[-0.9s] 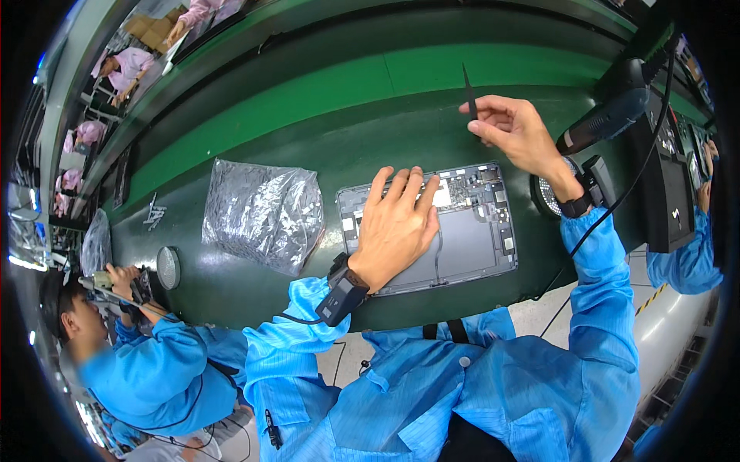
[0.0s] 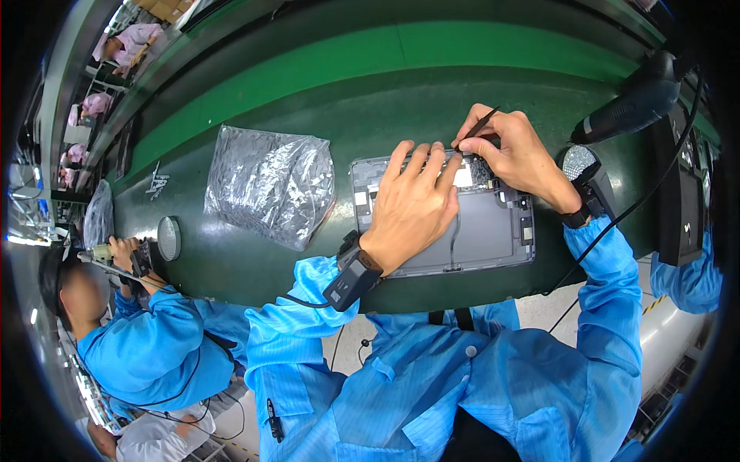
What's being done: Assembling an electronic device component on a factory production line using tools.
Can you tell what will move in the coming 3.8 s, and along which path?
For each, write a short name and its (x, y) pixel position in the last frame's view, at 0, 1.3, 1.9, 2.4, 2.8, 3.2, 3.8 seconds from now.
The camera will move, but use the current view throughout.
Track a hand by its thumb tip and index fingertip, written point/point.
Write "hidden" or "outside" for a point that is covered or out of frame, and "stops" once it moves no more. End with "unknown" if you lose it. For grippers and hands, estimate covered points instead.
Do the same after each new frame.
black tweezers: (476, 127) (512, 96) (543, 132) stops
right hand: (462, 142)/(465, 138) (516, 116)/(519, 111) (472, 164)/(468, 154) (474, 159)/(474, 154) (475, 155)/(477, 153) (479, 155)/(480, 154) (484, 158)/(483, 154)

